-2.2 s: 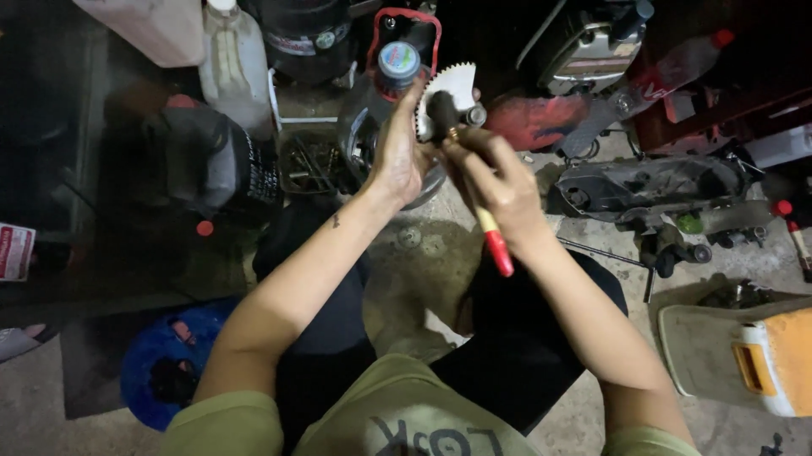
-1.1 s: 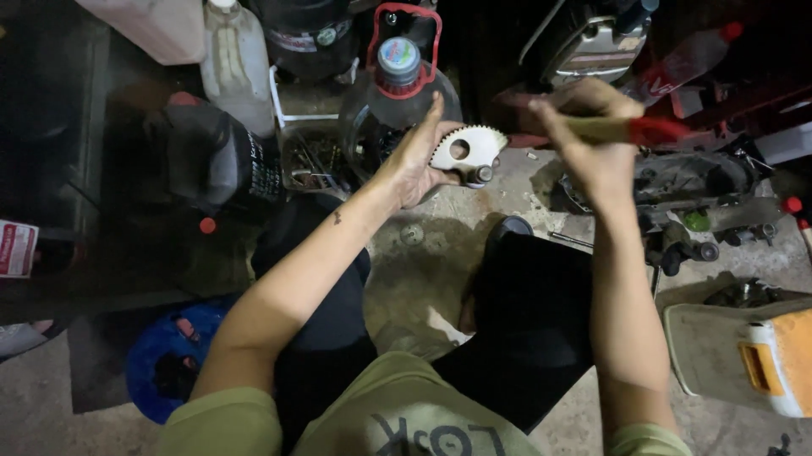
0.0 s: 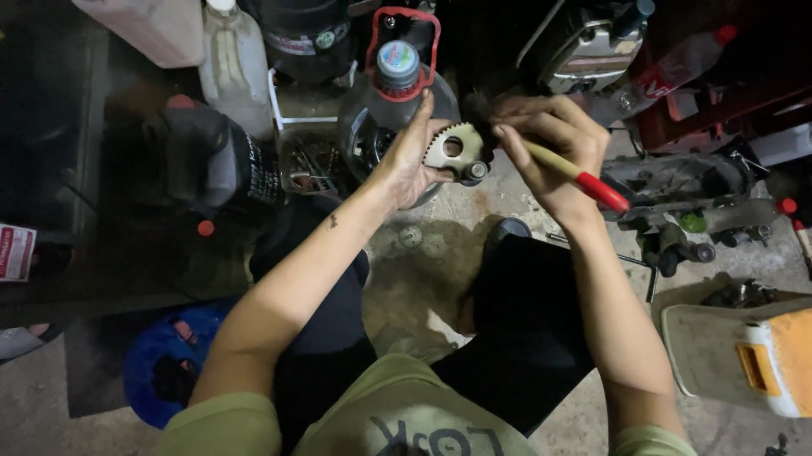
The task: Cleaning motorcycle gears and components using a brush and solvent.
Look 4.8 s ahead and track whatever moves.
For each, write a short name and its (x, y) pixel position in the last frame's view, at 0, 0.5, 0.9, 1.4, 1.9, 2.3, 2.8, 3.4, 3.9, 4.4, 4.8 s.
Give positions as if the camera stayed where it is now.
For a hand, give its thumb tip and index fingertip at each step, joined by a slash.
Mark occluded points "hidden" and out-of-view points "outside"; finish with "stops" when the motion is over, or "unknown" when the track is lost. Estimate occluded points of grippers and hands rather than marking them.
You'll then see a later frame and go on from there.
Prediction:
paintbrush with red-tipped wooden handle: (543, 155) (578, 135) (582, 136) (598, 139) (547, 179) (515, 204) (515, 150) (550, 130) (553, 124) (679, 110) (483, 205)
toothed sector gear with shaft: (458, 151) (458, 143) (457, 134) (451, 122) (434, 136) (435, 135) (443, 160) (484, 165) (486, 165) (471, 139) (466, 128)
left hand: (427, 86)/(465, 124) (444, 99)/(452, 118) (448, 107)/(442, 112) (437, 87)/(446, 86) (449, 94)/(449, 93) (451, 80)/(449, 108) (461, 107)/(465, 128) (486, 125)/(494, 140) (488, 114)/(494, 143) (442, 108)/(458, 102) (428, 93)/(441, 101)
right hand: (494, 124)/(500, 131) (524, 108)/(531, 117) (526, 107)/(532, 121) (547, 102)/(549, 116) (503, 157)/(505, 154) (459, 187)/(461, 187) (471, 153)/(465, 130) (485, 114)/(495, 118) (506, 95)/(511, 133) (711, 134)/(705, 96) (459, 186)/(459, 158)

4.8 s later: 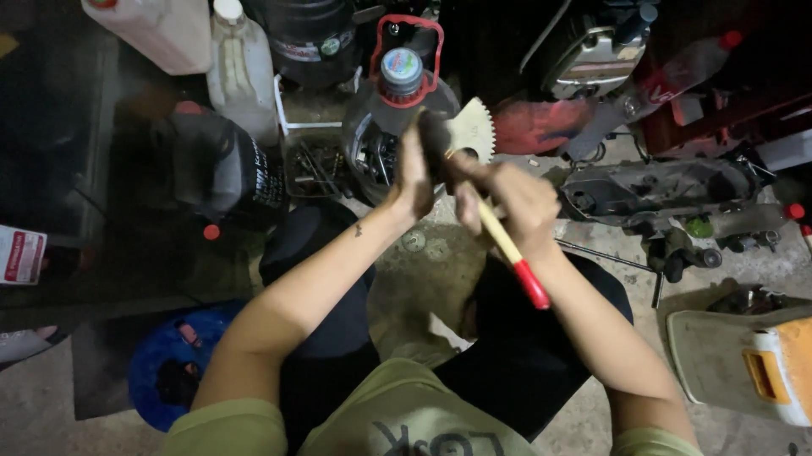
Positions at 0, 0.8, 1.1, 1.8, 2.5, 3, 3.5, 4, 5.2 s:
paintbrush with red-tipped wooden handle: (482, 209) (527, 182) (544, 209) (480, 226) (514, 205) (501, 218) (484, 231) (466, 250) (521, 203)
toothed sector gear with shaft: (467, 133) (445, 132) (433, 132) (449, 134) (425, 125) (424, 124) (430, 128) (433, 131) (439, 150)
left hand: (429, 99)/(443, 106) (417, 97)/(423, 106) (407, 91)/(407, 100) (421, 100)/(430, 109) (391, 93)/(398, 98) (390, 93)/(395, 99) (396, 98)/(405, 102) (400, 101)/(411, 110) (434, 106)/(436, 116)
right hand: (459, 190)/(459, 163) (506, 155)/(496, 137) (520, 176)/(510, 151) (472, 196)/(465, 179) (510, 185)/(504, 184) (496, 193)/(481, 189) (482, 203)/(476, 197) (460, 225)/(457, 217) (512, 176)/(500, 159)

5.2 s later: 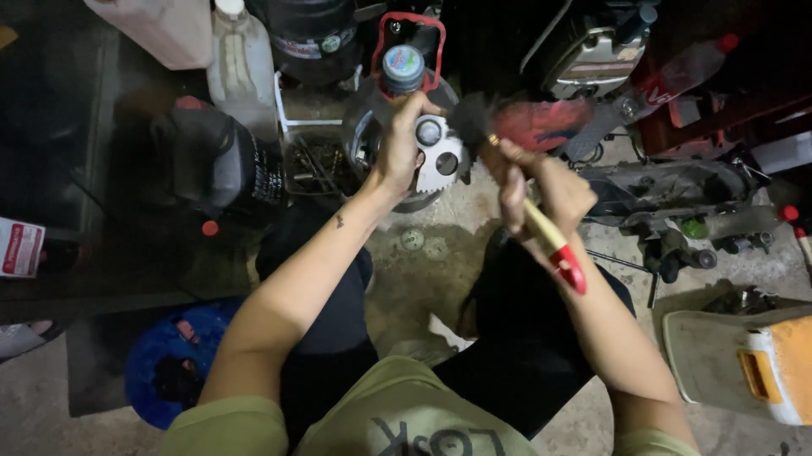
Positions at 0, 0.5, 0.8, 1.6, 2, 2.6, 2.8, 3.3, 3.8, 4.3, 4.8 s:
paintbrush with red-tipped wooden handle: (523, 200) (506, 214) (526, 201) (482, 238) (464, 263) (502, 221) (510, 210) (477, 233) (474, 241) (488, 227) (514, 212)
toothed sector gear with shaft: (441, 148) (440, 151) (439, 151) (438, 134) (437, 137) (439, 136) (441, 143) (441, 136) (441, 137) (438, 133) (432, 132)
left hand: (436, 103)/(439, 113) (446, 111)/(448, 119) (446, 107)/(448, 113) (423, 99)/(425, 109) (414, 96)/(425, 111) (413, 99)/(427, 112) (432, 103)/(439, 116) (421, 99)/(431, 112) (413, 101)/(426, 113) (412, 101)/(422, 109) (407, 97)/(411, 105)
right hand: (515, 173)/(503, 157) (497, 190)/(497, 189) (509, 181)/(504, 173) (470, 215)/(471, 208) (451, 225)/(450, 220) (494, 205)/(490, 201) (502, 188)/(493, 175) (481, 201)/(475, 192) (471, 213)/(466, 205) (486, 215)/(487, 202) (510, 194)/(503, 190)

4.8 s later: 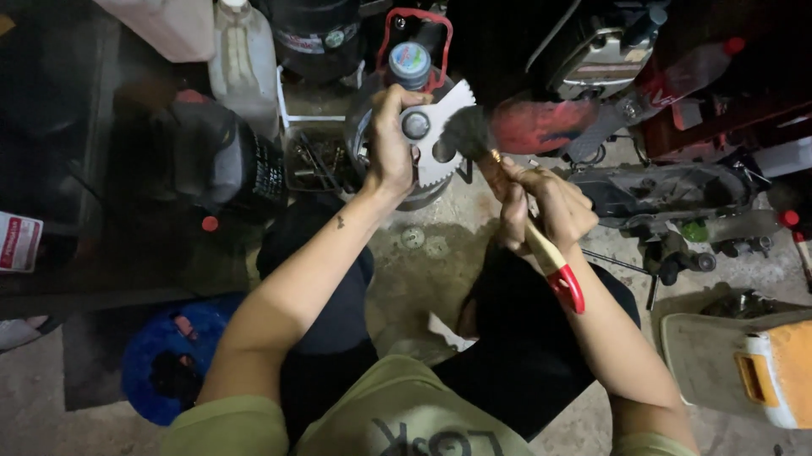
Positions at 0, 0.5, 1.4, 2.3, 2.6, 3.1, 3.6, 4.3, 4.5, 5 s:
paintbrush with red-tipped wooden handle: (520, 213) (500, 252) (548, 206) (540, 212) (518, 224) (503, 234) (509, 239) (567, 208) (529, 232) (512, 233)
toothed sector gear with shaft: (438, 130) (430, 123) (456, 156) (458, 156) (451, 152) (443, 145) (444, 149) (448, 154) (451, 155) (462, 154)
left hand: (414, 94)/(418, 103) (397, 89)/(407, 96) (460, 120)/(454, 131) (464, 125)/(465, 142) (454, 117)/(455, 131) (440, 105)/(445, 116) (444, 106)/(449, 121) (453, 105)/(464, 114) (453, 112)/(459, 120) (461, 121)/(466, 139)
right hand: (517, 195)/(509, 190) (493, 240)/(480, 223) (528, 178)/(513, 185) (516, 184)/(510, 197) (506, 198)/(498, 206) (496, 213)/(495, 212) (502, 215)/(491, 211) (557, 179)/(543, 178) (527, 206)/(520, 208) (508, 214)/(507, 218)

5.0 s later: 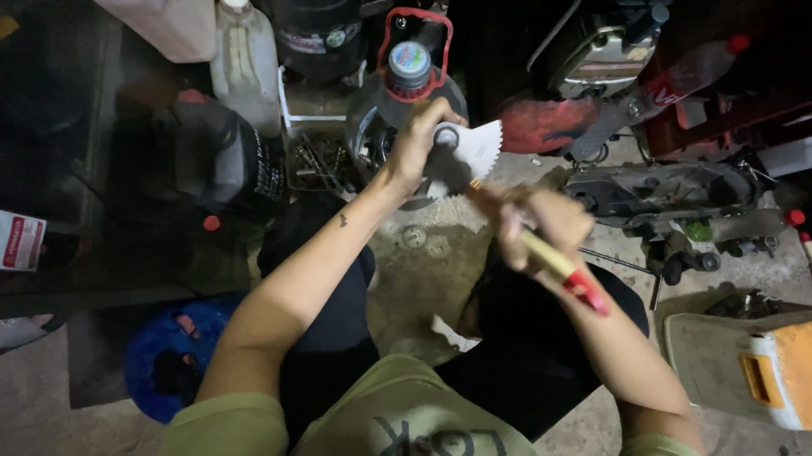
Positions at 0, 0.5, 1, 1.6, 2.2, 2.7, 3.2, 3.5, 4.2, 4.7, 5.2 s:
paintbrush with red-tipped wooden handle: (514, 231) (537, 220) (507, 246) (503, 238) (533, 203) (541, 179) (517, 215) (565, 210) (566, 253) (574, 258) (562, 247)
toothed sector gear with shaft: (463, 152) (480, 154) (480, 169) (466, 136) (444, 121) (427, 113) (434, 153) (456, 208) (407, 236) (410, 243) (412, 244)
left hand: (463, 119)/(468, 137) (474, 108)/(475, 136) (481, 114)/(473, 154) (444, 93)/(453, 116) (405, 79)/(423, 81) (403, 92)/(419, 119) (426, 125)/(434, 145) (470, 183)/(446, 200) (420, 244)/(410, 245) (416, 253)/(419, 243) (474, 240)/(473, 241)
right hand: (509, 212)/(509, 216) (528, 197)/(520, 198) (513, 218)/(510, 220) (508, 210)/(502, 202) (526, 180)/(516, 179) (528, 146)/(512, 141) (494, 191)/(488, 184) (525, 211)/(521, 214) (535, 267)/(562, 271) (541, 263)/(554, 272) (537, 252)/(551, 264)

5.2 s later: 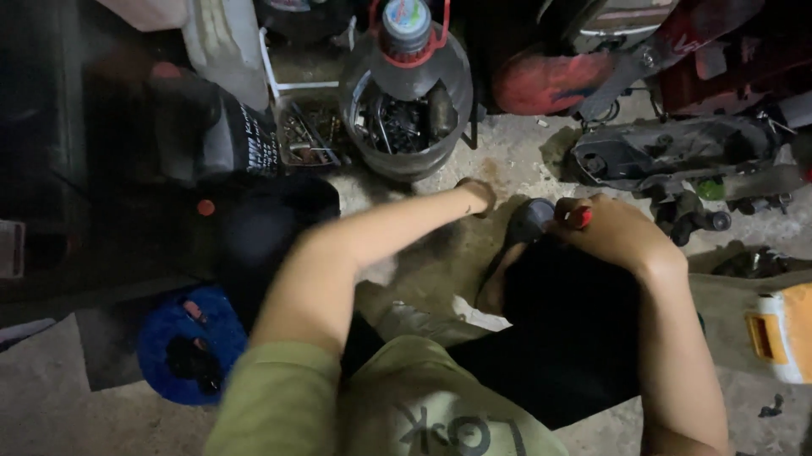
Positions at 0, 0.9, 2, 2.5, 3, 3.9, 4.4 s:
paintbrush with red-tipped wooden handle: (576, 219) (550, 217) (575, 187) (647, 162) (652, 191) (611, 217) (597, 216)
dark cylindrical metal shaft part: hidden hidden (436, 120) (530, 103) (532, 95) (514, 126) (512, 136)
left hand: (477, 209)/(476, 209) (422, 84)/(406, 87) (442, 144)/(446, 126) (550, 161)/(532, 77) (534, 148)/(535, 57) (524, 164)/(534, 104) (514, 170)/(527, 111)
right hand: (550, 226)/(564, 238) (547, 231)/(546, 222) (533, 191)/(525, 175) (575, 123)/(596, 114) (586, 137)/(595, 129) (557, 152)/(569, 144) (531, 171)/(538, 167)

